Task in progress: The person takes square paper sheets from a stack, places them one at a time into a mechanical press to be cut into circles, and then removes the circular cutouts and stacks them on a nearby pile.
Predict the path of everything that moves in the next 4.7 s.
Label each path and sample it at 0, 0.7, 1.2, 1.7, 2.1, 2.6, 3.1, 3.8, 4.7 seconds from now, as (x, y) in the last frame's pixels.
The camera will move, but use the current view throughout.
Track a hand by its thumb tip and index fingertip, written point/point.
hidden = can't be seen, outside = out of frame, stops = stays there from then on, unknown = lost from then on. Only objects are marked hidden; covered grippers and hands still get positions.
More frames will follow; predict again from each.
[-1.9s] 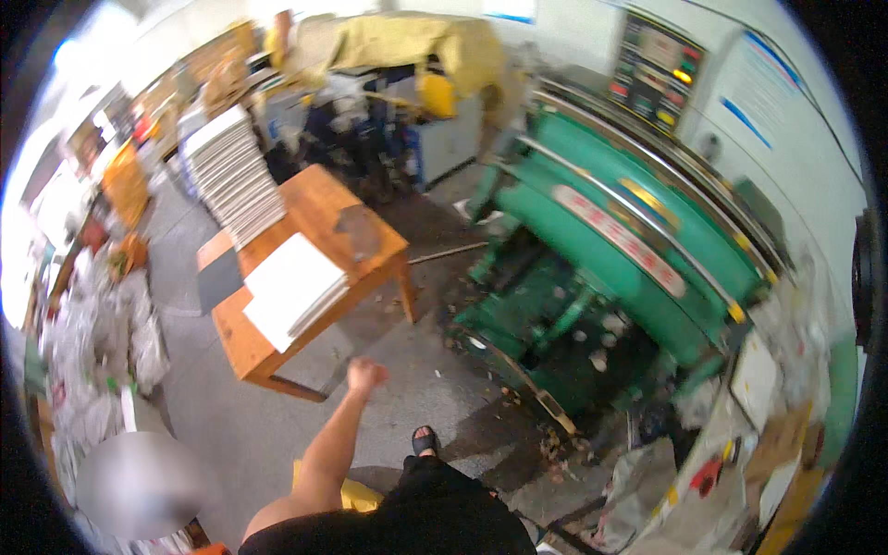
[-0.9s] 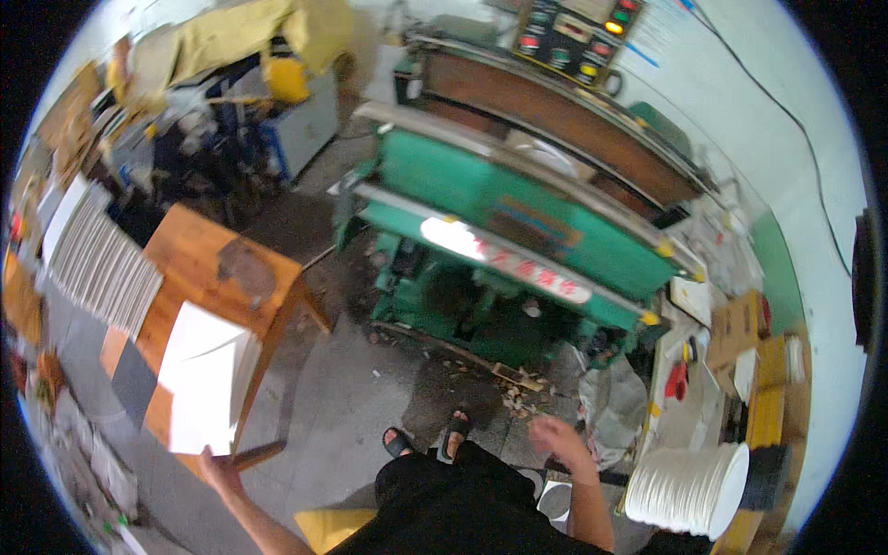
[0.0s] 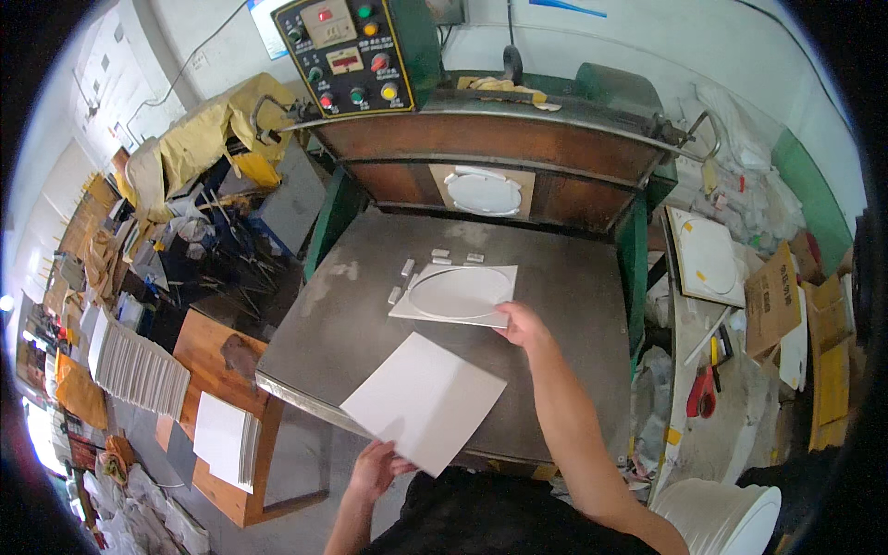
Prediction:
white paper sheet cut into a circle: (457, 294) (609, 440) (588, 482) (582, 513) (763, 536) (744, 554) (747, 543) stops
white paper sheet cut into a circle: (423, 402) (461, 304) (474, 312) stops
white paper sheet cut into a circle: hidden hidden hidden hidden hidden hidden hidden (231, 450) (227, 383)
left hand: (394, 440)/(405, 429) (495, 340)/(487, 323) (540, 363)/(541, 358) (559, 476)/(574, 464) (751, 513)/(754, 504) (751, 526)/(736, 522) (419, 471)/(422, 473) (250, 475)/(251, 478) (215, 440)/(223, 422)
right hand: (506, 304)/(502, 304) (626, 492)/(633, 476) (592, 544)/(599, 534) outside outside outside (570, 538)/(568, 543) (505, 479)/(507, 478) (467, 400)/(458, 387)

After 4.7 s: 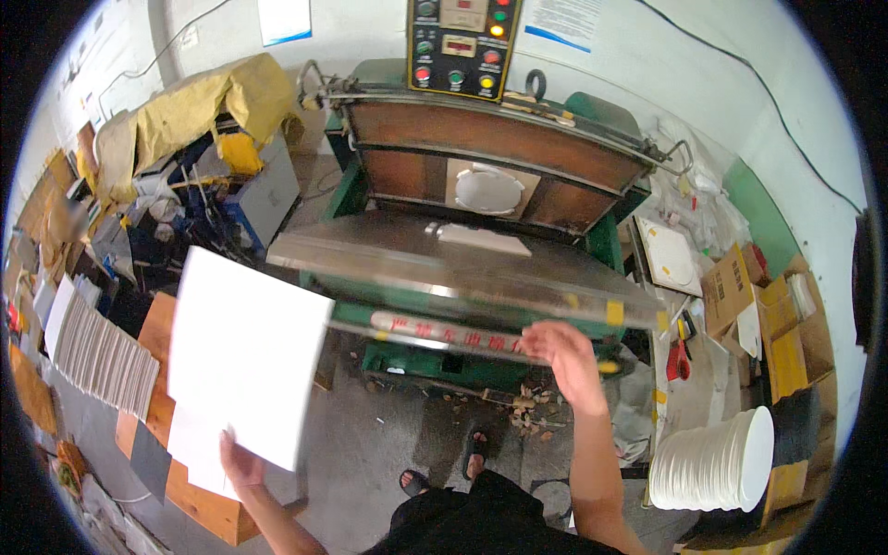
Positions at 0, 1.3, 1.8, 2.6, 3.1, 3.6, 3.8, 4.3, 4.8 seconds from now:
white paper sheet cut into a circle: (483, 240) (605, 373) (604, 415) (758, 432) (751, 462) (755, 452) stops
white paper sheet cut into a circle: (247, 355) (482, 280) (492, 283) (492, 283) (492, 283) hidden hidden hidden hidden
left hand: (228, 431)/(232, 409) (506, 314)/(497, 302) (550, 320)/(548, 318) (747, 411)/(745, 410) (758, 443)/(747, 448) (481, 443)/(470, 424) (308, 472)/(308, 469) (230, 482)/(230, 485) (206, 502)/(205, 493)
right hand: (551, 332)/(536, 326) (628, 411)/(627, 402) (621, 463)/(620, 455) outside outside (575, 515)/(577, 518) (555, 495)/(556, 500) (513, 466)/(513, 466) (546, 497)/(545, 503)

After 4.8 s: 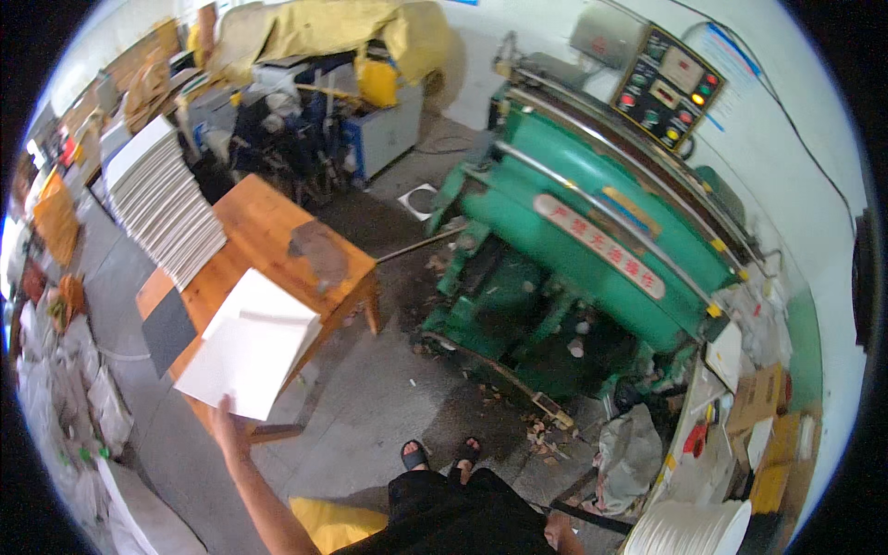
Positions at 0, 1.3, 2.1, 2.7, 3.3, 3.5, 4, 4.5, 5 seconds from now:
white paper sheet cut into a circle: hidden (588, 274) (662, 419) (658, 459) (752, 513) (735, 534) stops
white paper sheet cut into a circle: (241, 364) (579, 344) (573, 286) (628, 307) stops
white paper offcut with round hole: hidden hidden hidden (646, 513) outside outside hidden hidden hidden
left hand: (222, 401)/(224, 391) (551, 376)/(548, 369) (595, 320)/(596, 300) (661, 406)/(651, 418) (745, 480)/(745, 478) (740, 500)/(738, 500) (718, 461)/(713, 458) (310, 394)/(311, 394) (256, 395)/(256, 399)
right hand: (546, 508)/(542, 513) (617, 300)/(611, 296) (669, 457)/(671, 451) (643, 509)/(640, 504) outside outside outside (568, 484)/(566, 485) (545, 466)/(545, 468)

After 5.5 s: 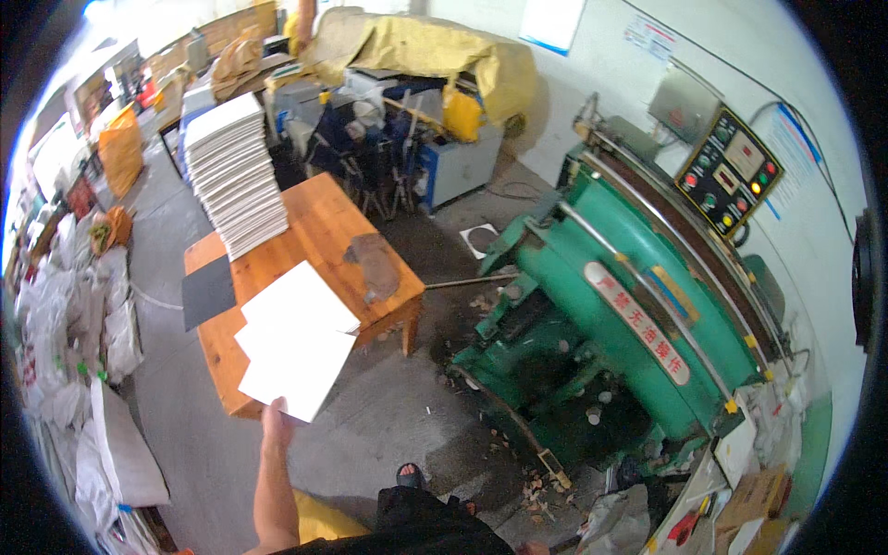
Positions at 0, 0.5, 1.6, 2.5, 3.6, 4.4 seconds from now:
white paper sheet cut into a circle: (655, 393) (655, 393) (675, 445) (651, 503) hidden hidden
white paper sheet cut into a circle: (297, 369) (487, 326) (618, 363) (621, 363) (621, 363) hidden
left hand: (279, 394)/(290, 388) (420, 361)/(421, 344) (596, 390)/(597, 392) (640, 424)/(637, 415) unknown
right hand: (519, 524)/(517, 527) (699, 425)/(693, 412) (690, 476)/(687, 471) (658, 545)/(656, 543) outside outside

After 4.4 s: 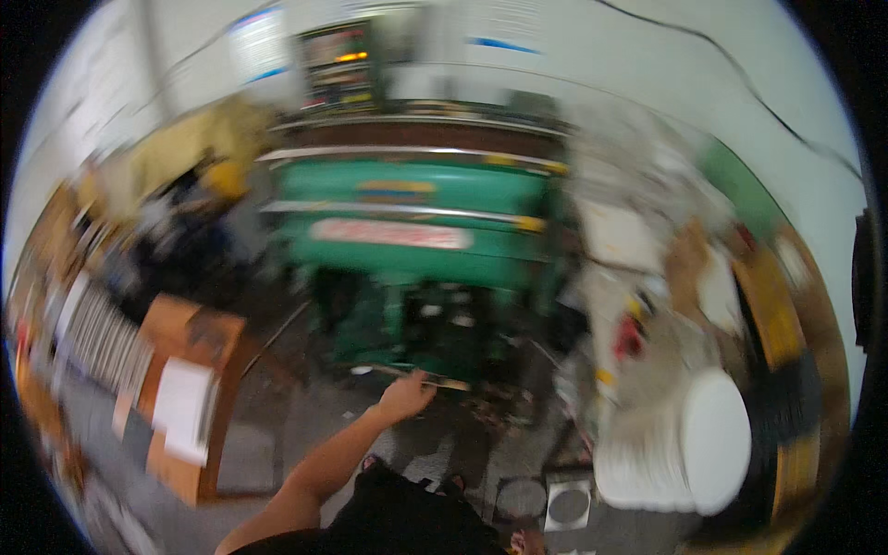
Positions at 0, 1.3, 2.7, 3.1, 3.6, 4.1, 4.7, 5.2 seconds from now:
white paper sheet cut into a circle: hidden hidden (502, 264) (522, 364) (520, 419) (525, 459) (601, 466) (713, 432)
white paper sheet cut into a circle: hidden (198, 434) (402, 271) (399, 270) (402, 264) (405, 256) stops
white paper offcut with round hole: hidden hidden hidden hidden hidden (492, 425) outside outside
left hand: (432, 376)/(432, 378) (194, 462)/(197, 459) (405, 295)/(411, 297) (385, 292)/(384, 293) (454, 298)/(455, 287) (488, 401)/(492, 412) (585, 417)/(600, 409) (702, 394)/(698, 394)
right hand: (513, 522)/(510, 522) (451, 458)/(452, 463) (540, 294)/(539, 288) (545, 409)/(556, 400) (527, 467)/(535, 461) (522, 514)/(529, 501) outside outside

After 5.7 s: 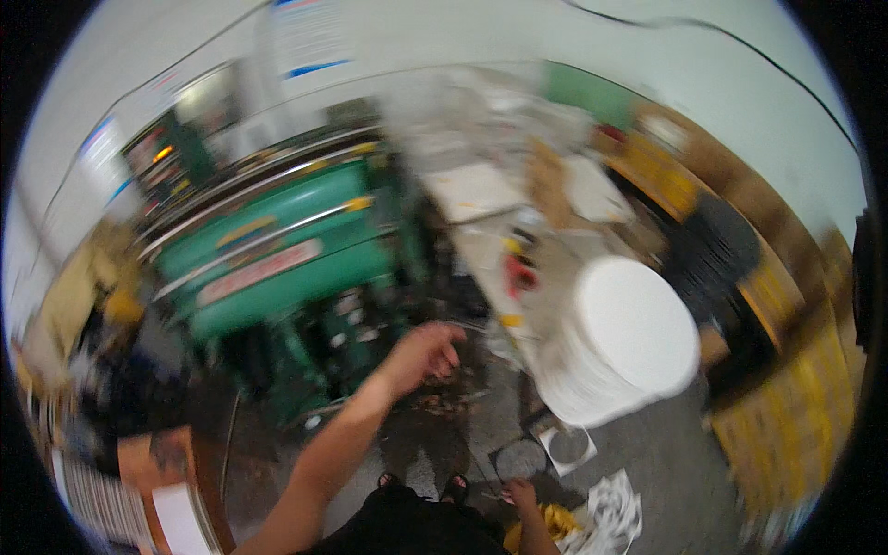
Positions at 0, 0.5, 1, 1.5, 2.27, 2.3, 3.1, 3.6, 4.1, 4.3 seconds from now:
white paper sheet cut into a circle: (283, 306) (283, 306) (283, 306) (283, 306) (292, 279) (305, 268) (373, 314) (345, 351) (485, 308) (634, 300)
square white paper sheet: hidden (194, 535) (200, 541) (192, 538) (279, 353) (282, 341) (286, 318) stops
white paper offcut with round hole: hidden hidden hidden hidden hidden hidden hidden (452, 380) (612, 516) outside
left hand: (448, 339)/(459, 341) (240, 542)/(243, 544) outside outside (289, 379)/(294, 374) (293, 367)/(297, 362) (330, 310)/(318, 299) (316, 351)/(336, 356) (432, 315)/(450, 302) (563, 291)/(576, 284)
right hand: (508, 485)/(506, 486) (477, 460)/(479, 463) (411, 457)/(414, 458) (295, 366)/(292, 370) (343, 285)/(341, 284) (355, 283)/(354, 281) (447, 351)/(451, 342) (431, 408)/(432, 402) (596, 533)/(590, 535) outside

